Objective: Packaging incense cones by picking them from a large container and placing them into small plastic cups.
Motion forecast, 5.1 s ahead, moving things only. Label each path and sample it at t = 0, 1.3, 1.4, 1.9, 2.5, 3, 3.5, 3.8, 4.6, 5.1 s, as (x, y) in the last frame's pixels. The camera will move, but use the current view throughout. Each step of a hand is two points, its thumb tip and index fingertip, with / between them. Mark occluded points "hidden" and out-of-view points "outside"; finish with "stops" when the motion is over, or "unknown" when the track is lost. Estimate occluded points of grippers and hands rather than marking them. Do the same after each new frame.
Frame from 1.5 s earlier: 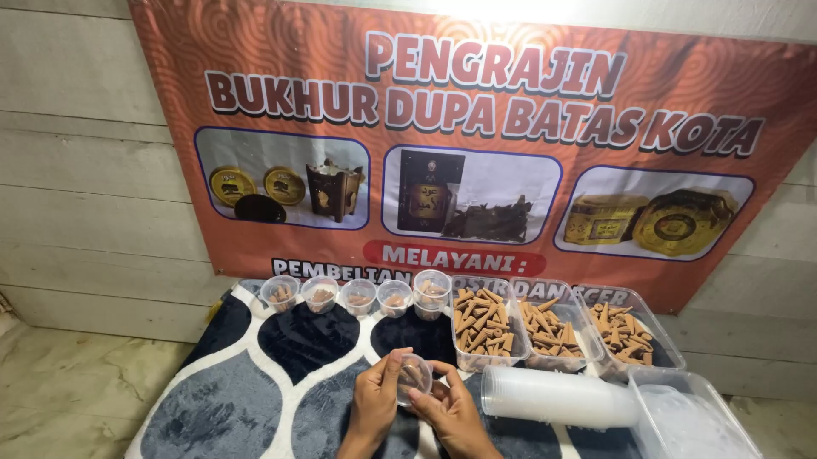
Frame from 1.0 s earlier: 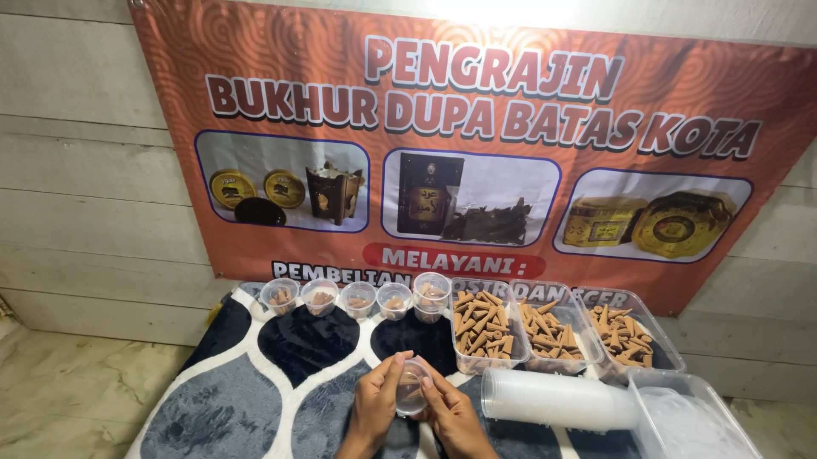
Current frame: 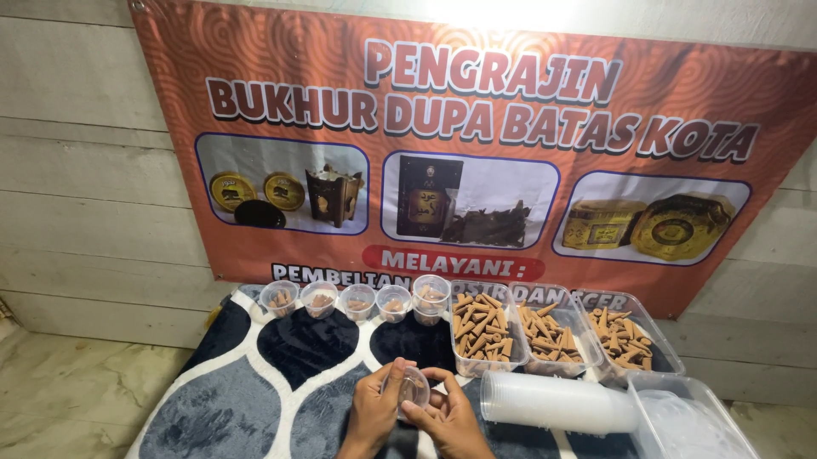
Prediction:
lidded plastic cup of incense cones: (408, 389) (409, 386) (408, 385) (408, 386) (408, 382) (409, 387) (409, 380) (395, 358) (395, 293) (394, 290)
left hand: (401, 361)/(417, 372) (396, 359)/(415, 362) (397, 357)/(416, 361) (393, 358)/(414, 358) (375, 356)/(415, 363) (396, 359)/(416, 368) (415, 407)/(403, 358) (405, 381)/(383, 340) (403, 322)/(367, 277) (422, 401)/(413, 401)
right hand: (407, 405)/(419, 378) (414, 396)/(412, 365) (414, 394)/(414, 366) (413, 394)/(412, 369) (417, 388)/(421, 372) (412, 392)/(418, 372) (419, 381)/(419, 372) (422, 383)/(426, 410) (423, 385)/(427, 410) (428, 405)/(442, 415)

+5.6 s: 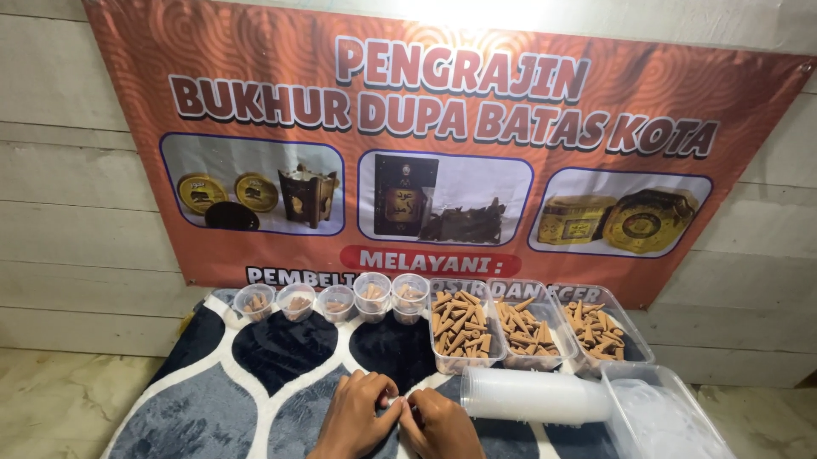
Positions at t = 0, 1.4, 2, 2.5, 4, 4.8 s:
left hand: (399, 403)/(393, 402) (399, 403)/(394, 402) (401, 401)/(394, 401) (427, 400)/(427, 389) (407, 385)/(364, 363) (438, 408)/(405, 371)
right hand: (402, 407)/(418, 417) (402, 407)/(419, 420) (401, 406)/(412, 412) (479, 373)/(480, 352) (484, 386)/(485, 376) (454, 338)/(442, 317)

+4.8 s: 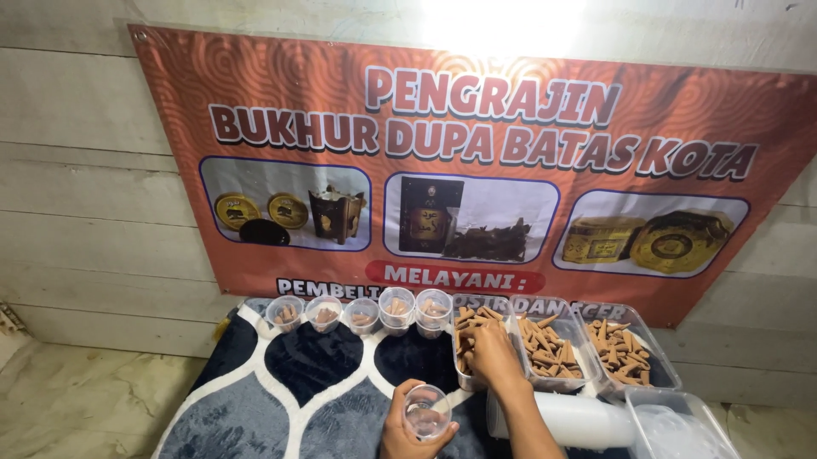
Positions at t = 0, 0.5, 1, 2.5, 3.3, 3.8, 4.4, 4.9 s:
small bunch of brown incense cones: hidden (458, 377) (420, 405) (416, 408) (420, 409) (419, 409) hidden hidden
brown incense cone: hidden hidden hidden hidden hidden (488, 342) (417, 400) hidden
left hand: (458, 424)/(426, 387) (439, 411)/(411, 379) (428, 425)/(421, 378) (437, 427)/(422, 379) (444, 417)/(421, 381) (443, 416)/(421, 381) (434, 422)/(421, 380) (442, 407)/(421, 381)
right hand: (474, 354)/(462, 332) (445, 380)/(442, 376) (418, 418)/(418, 418) (419, 412)/(427, 420) (505, 346)/(500, 354) (483, 342)/(481, 334) (420, 408)/(416, 402) (462, 351)/(456, 358)

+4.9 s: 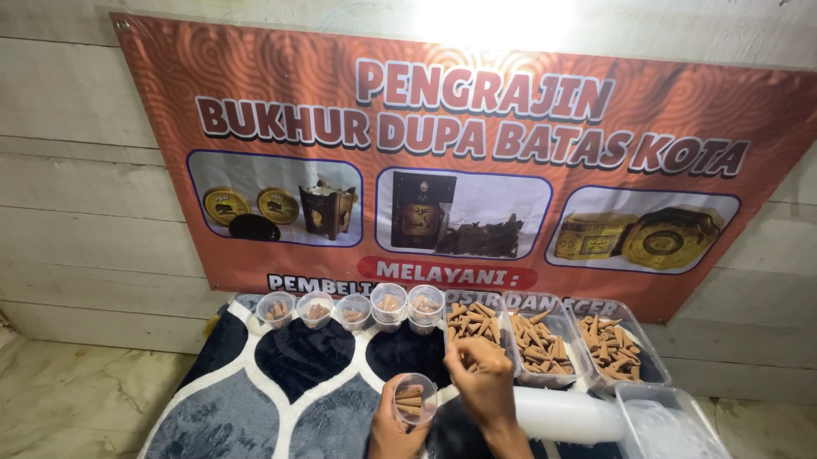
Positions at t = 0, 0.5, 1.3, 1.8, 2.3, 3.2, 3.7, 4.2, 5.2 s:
brown incense cone: hidden hidden (480, 327) (416, 386) hidden hidden hidden hidden hidden
brown incense cone: hidden hidden hidden hidden hidden (462, 346) (410, 398) hidden hidden
right hand: (454, 349)/(447, 356) (488, 352)/(475, 330) (480, 341)/(475, 325) (413, 401)/(409, 373) (413, 392)/(412, 370) (461, 344)/(466, 328) (402, 410)/(412, 407) (531, 353)/(527, 347) (629, 406)/(662, 397)

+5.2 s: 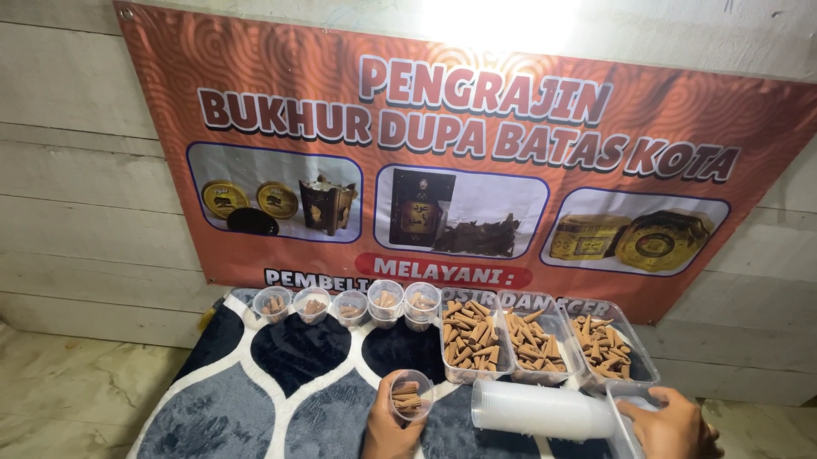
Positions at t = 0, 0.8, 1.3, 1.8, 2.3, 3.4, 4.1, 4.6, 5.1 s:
clear round plastic lid: hidden (555, 351) (411, 390) (408, 396) (404, 390) (398, 393) stops
left hand: (428, 403)/(410, 376) (435, 410)/(409, 370) (385, 391)/(411, 374) (379, 386)/(410, 379) (379, 393)/(393, 375) (373, 376)/(401, 407) (394, 400)/(402, 373) (400, 386)/(403, 373) (385, 381)/(398, 379)
right hand: (617, 403)/(649, 395) (577, 344)/(580, 337) (426, 386)/(426, 384) (416, 393)/(418, 380) (398, 416)/(408, 382) (425, 420)/(402, 391) (413, 399)/(412, 376) (412, 398)/(411, 375) (416, 391)/(402, 380)

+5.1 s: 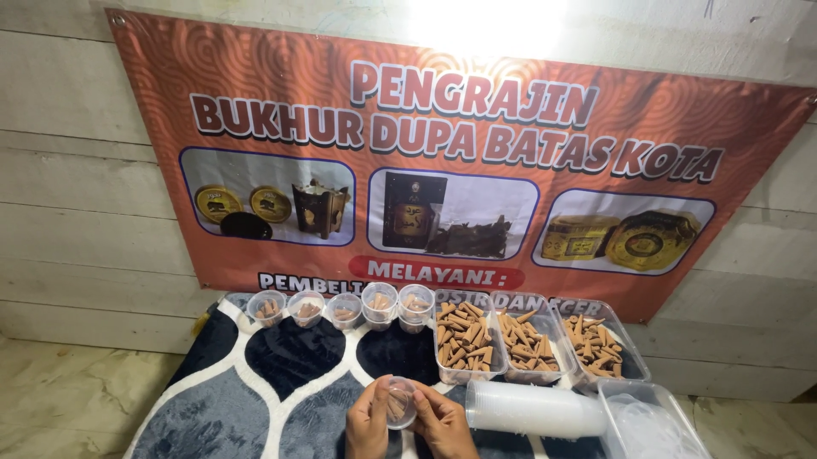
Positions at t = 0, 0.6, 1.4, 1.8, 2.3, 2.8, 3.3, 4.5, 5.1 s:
left hand: (383, 383)/(395, 381) (385, 383)/(402, 387) (374, 379)/(397, 383) (361, 379)/(400, 378) (382, 383)/(402, 389) stops
right hand: (413, 392)/(399, 382) (399, 409)/(399, 388) (400, 404)/(401, 388) (409, 400)/(410, 377) (395, 420)/(412, 394) (388, 420)/(402, 389) (394, 408)/(391, 382) (400, 404)/(396, 380) (395, 407)/(400, 388)

